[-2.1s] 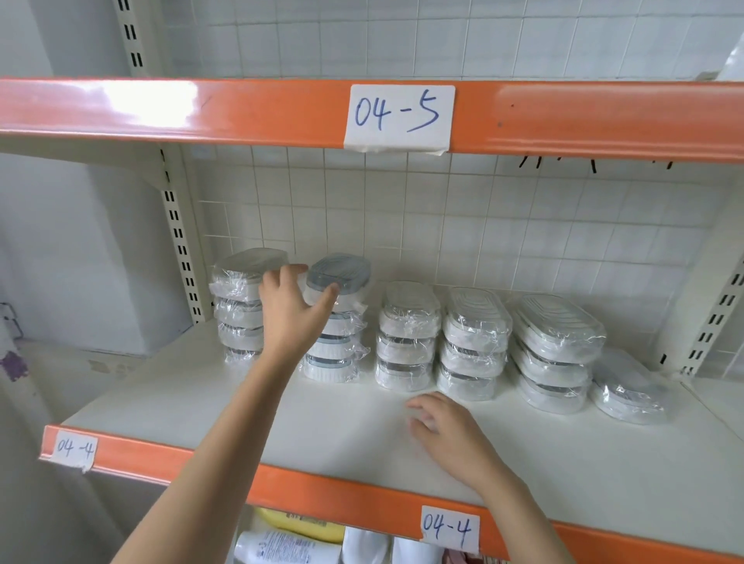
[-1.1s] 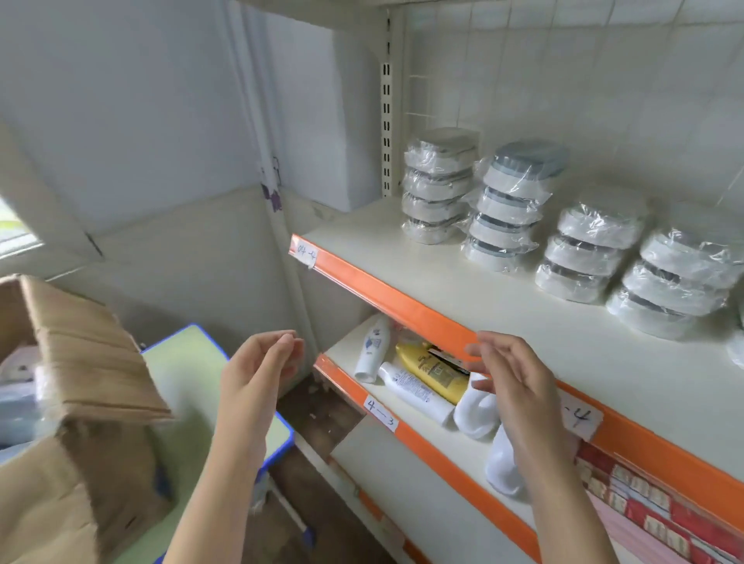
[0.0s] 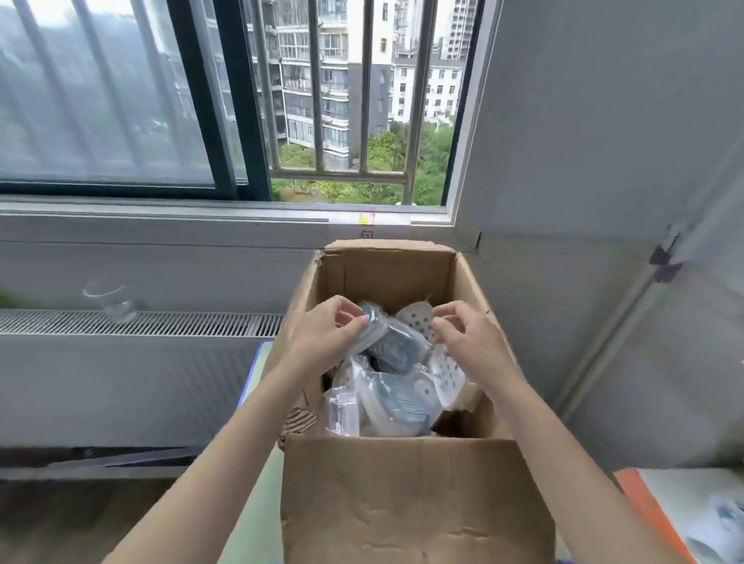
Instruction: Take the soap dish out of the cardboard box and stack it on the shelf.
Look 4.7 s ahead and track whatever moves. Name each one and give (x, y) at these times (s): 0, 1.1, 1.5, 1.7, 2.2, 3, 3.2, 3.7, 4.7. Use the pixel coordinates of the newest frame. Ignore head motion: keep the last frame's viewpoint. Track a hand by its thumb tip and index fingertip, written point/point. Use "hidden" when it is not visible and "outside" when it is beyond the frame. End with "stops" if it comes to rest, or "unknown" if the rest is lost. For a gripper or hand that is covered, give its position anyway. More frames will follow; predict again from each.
white soap dish with pale lid: hidden (346, 357) (412, 321) (476, 342) outside hidden hidden hidden hidden
white soap dish with gray ribbed lid: (445, 374) (436, 322) (531, 341) (632, 392) outside hidden hidden hidden hidden
left hand: (370, 315)/(364, 317) (351, 343)/(354, 324) (398, 329)/(381, 279) (462, 347)/(434, 299) outside unknown
right hand: (436, 319)/(428, 317) (452, 343)/(431, 288) (541, 365)/(584, 310) (637, 428)/(694, 374) outside unknown

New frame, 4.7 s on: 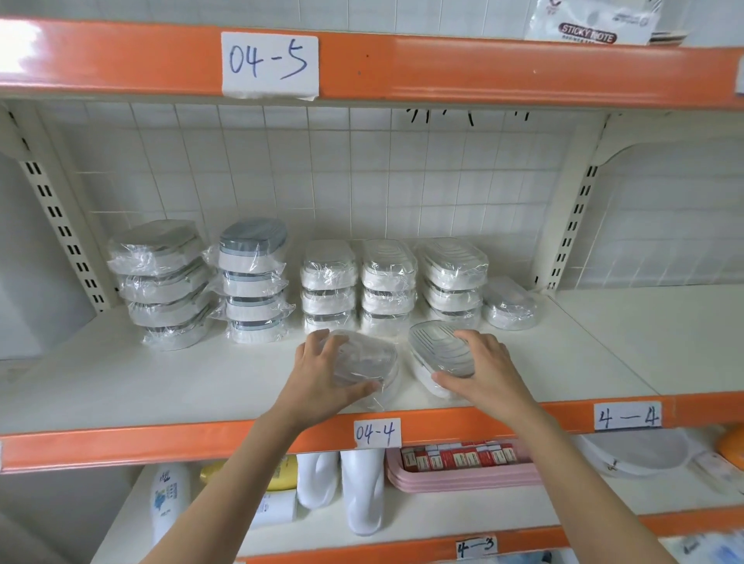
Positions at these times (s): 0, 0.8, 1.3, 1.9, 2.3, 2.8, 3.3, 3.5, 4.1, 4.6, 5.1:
white soap dish with pale lid: (363, 363) (485, 356) (481, 356) (507, 340) (577, 326) (540, 291) (506, 277) (513, 280) stops
white soap dish with gray ribbed lid: (442, 355) (616, 337) (647, 338) (647, 338) (647, 338) (647, 338) (647, 338) (647, 338) (550, 323) (399, 244) (375, 230)
left hand: (382, 387)/(355, 339) (531, 383)/(465, 325) (485, 366)/(438, 325) (505, 348)/(476, 309) (587, 341)/(557, 320) (478, 345)/(469, 328) (467, 352)/(456, 336) (474, 352)/(463, 335) (460, 315)/(439, 325) (316, 249)/(313, 244) (273, 269)/(273, 247)
right hand: (432, 372)/(452, 326) (574, 355)/(584, 318) (510, 364)/(503, 322) (537, 345)/(521, 306) (580, 315)/(584, 304) (537, 296)/(551, 276) (503, 289)/(509, 262) (531, 320)/(541, 294) (501, 365)/(488, 300) (376, 266)/(382, 228) (362, 230)/(389, 217)

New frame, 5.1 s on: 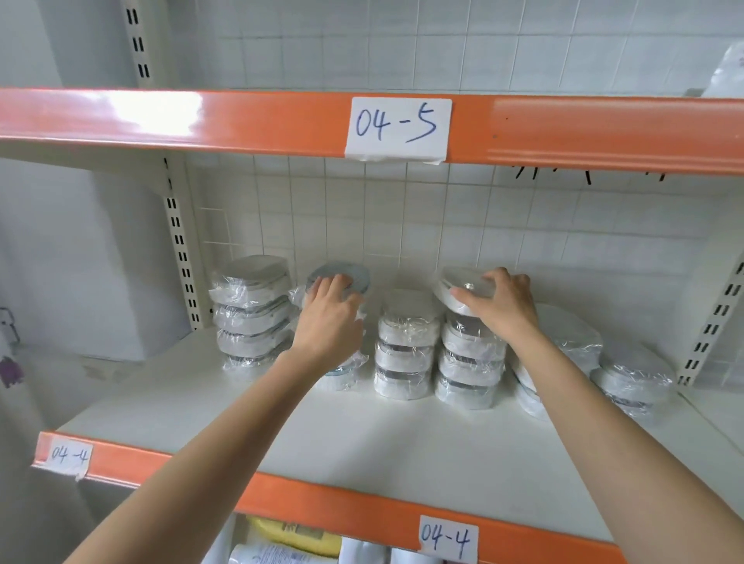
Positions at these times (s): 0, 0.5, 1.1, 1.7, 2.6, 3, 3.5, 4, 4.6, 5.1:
white soap dish with gray ribbed lid: (467, 291) (442, 282) (400, 292) (408, 295) stops
left hand: (353, 318)/(356, 295) (378, 352)/(396, 331) (354, 297)/(345, 280) (324, 317)/(316, 300) outside unknown
right hand: (451, 288)/(482, 276) (434, 279)/(460, 266) (383, 307)/(412, 274) (440, 311)/(450, 297) outside outside unknown

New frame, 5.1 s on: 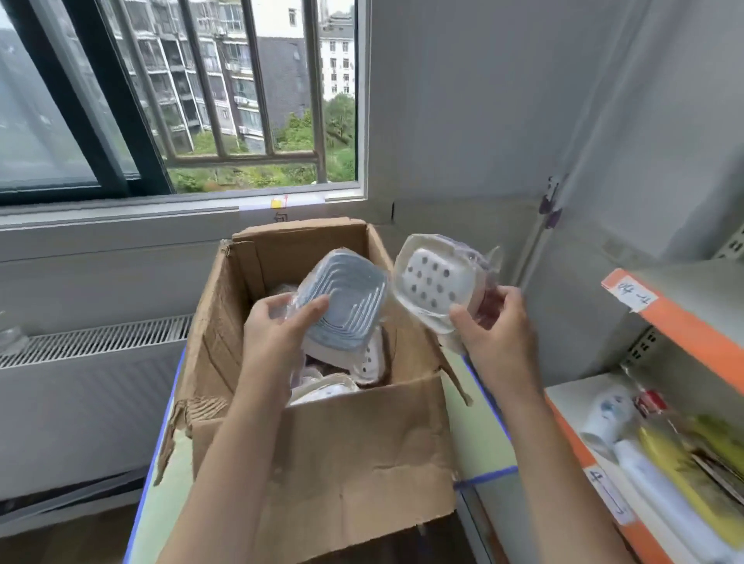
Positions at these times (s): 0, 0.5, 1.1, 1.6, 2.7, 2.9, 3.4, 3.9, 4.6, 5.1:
soap dish with blue lid: (342, 305) (573, 396) outside outside outside outside hidden hidden hidden hidden
soap dish with mauve lid: (442, 283) outside hidden outside hidden hidden hidden hidden hidden hidden
left hand: (330, 296)/(298, 290) (560, 397)/(512, 370) outside outside outside outside unknown
right hand: (454, 304)/(480, 292) outside unknown

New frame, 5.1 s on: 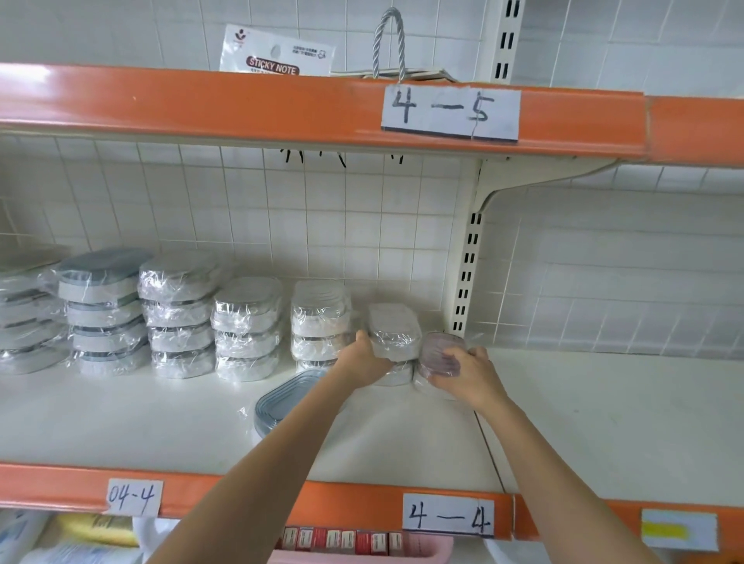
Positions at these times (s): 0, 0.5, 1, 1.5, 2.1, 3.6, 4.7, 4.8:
soap dish with blue lid: (285, 405) (285, 405) (284, 412) (214, 414) (171, 408) outside outside outside
left hand: (389, 362)/(365, 338) (375, 363)/(356, 352) (295, 443)/(281, 386) (197, 431)/(199, 390) (149, 406)/(155, 392) outside outside outside
right hand: (427, 378)/(440, 353) (451, 377)/(454, 349) (329, 425)/(314, 379) (238, 452)/(242, 395) (194, 443)/(196, 390) (21, 430)/(20, 410) (34, 486)/(4, 497) (13, 511)/outside

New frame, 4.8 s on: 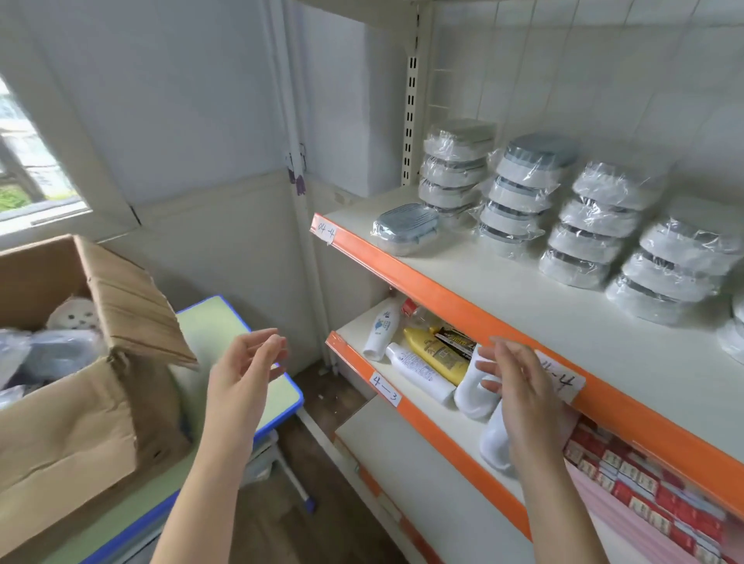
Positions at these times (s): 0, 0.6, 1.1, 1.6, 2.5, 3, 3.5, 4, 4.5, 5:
soap dish with pink ribbed lid: hidden outside outside outside outside outside outside (305, 422) (545, 362) (677, 356)
soap dish with white perforated base: hidden (109, 360) (109, 360) (109, 360) (50, 353) (2, 317) (242, 362) (548, 524) outside outside
left hand: (272, 338)/(281, 331) (3, 442)/(26, 424) outside outside outside outside outside (317, 426)/(282, 380) (552, 366)/(521, 323) (688, 324)/(658, 318)
right hand: (500, 344)/(486, 342) (275, 357)/(256, 367) outside (49, 334)/(75, 335) (41, 339)/(68, 321) (5, 334)/(46, 309) (232, 393)/(285, 366) outside outside outside

